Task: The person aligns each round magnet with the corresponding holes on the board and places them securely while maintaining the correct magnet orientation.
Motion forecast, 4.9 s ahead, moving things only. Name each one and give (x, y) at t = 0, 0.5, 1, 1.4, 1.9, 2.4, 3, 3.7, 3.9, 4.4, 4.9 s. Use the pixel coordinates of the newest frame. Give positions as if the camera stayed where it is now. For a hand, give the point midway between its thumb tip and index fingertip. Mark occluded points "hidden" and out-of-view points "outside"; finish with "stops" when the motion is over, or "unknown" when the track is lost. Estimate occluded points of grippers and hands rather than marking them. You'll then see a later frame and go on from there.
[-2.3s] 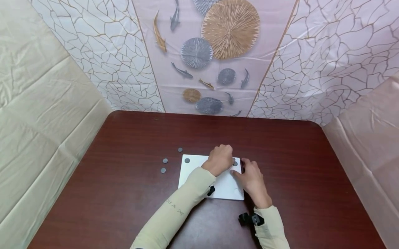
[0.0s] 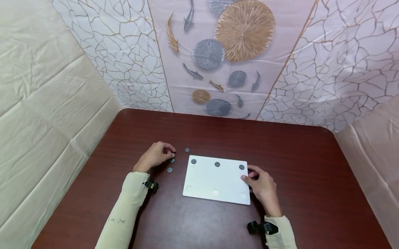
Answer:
round gray magnet: (187, 150) (187, 150) (187, 150) (187, 150) (187, 150) (187, 150) (185, 152) (186, 159) (186, 162) (187, 173) (189, 185)
left hand: (179, 154) (176, 159) (175, 159) (184, 152) (190, 149) (191, 150) (189, 150) (190, 156) (190, 158) (191, 170) (192, 180)

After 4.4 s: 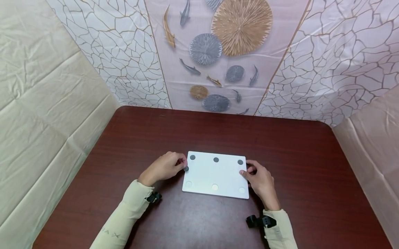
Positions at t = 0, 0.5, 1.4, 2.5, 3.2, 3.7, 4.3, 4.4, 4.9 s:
round gray magnet: (186, 169) (188, 180) (189, 184) stops
left hand: (190, 165) (191, 176) (193, 180) (192, 182) (190, 171) (184, 157) (177, 153) stops

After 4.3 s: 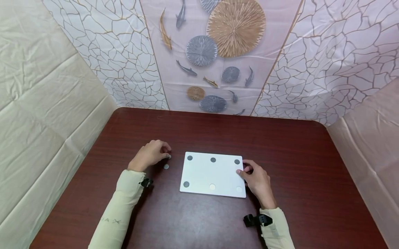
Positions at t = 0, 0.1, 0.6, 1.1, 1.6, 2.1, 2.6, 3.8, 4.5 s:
round gray magnet: (169, 157) (169, 157) (169, 157) (169, 157) (168, 156) (169, 156) (173, 156) (180, 162) (185, 164)
left hand: (174, 153) (174, 153) (173, 155) (173, 156) (172, 155) (173, 153) (176, 153) (183, 158) (187, 161)

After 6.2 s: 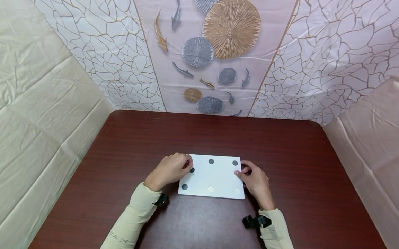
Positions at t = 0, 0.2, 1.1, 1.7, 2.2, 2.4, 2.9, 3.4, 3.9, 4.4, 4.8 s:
round gray magnet: (192, 170) (193, 171) (198, 173) (202, 178) (206, 185) (209, 186) stops
left hand: (194, 166) (195, 167) (202, 170) (205, 174) (208, 180) (209, 181) (212, 183) (213, 183) (213, 184) (209, 178) (204, 175)

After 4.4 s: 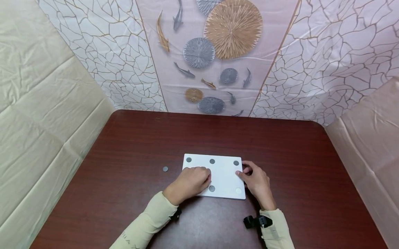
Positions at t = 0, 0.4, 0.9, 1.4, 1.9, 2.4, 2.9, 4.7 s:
left hand: (209, 178) (205, 175) (195, 172) (184, 168) (175, 166) (171, 166) (170, 168) (175, 165)

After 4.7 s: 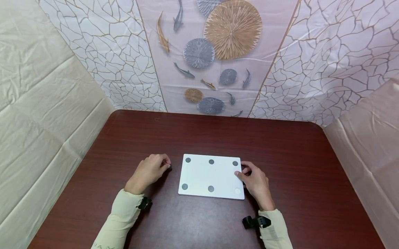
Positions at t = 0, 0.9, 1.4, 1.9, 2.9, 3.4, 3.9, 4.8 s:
round gray magnet: (170, 168) (178, 169) (183, 169) (187, 171) (198, 173) (205, 175) (211, 176) (219, 180)
left hand: (174, 165) (181, 165) (185, 165) (190, 167) (199, 171) (204, 172) (209, 173) (219, 177)

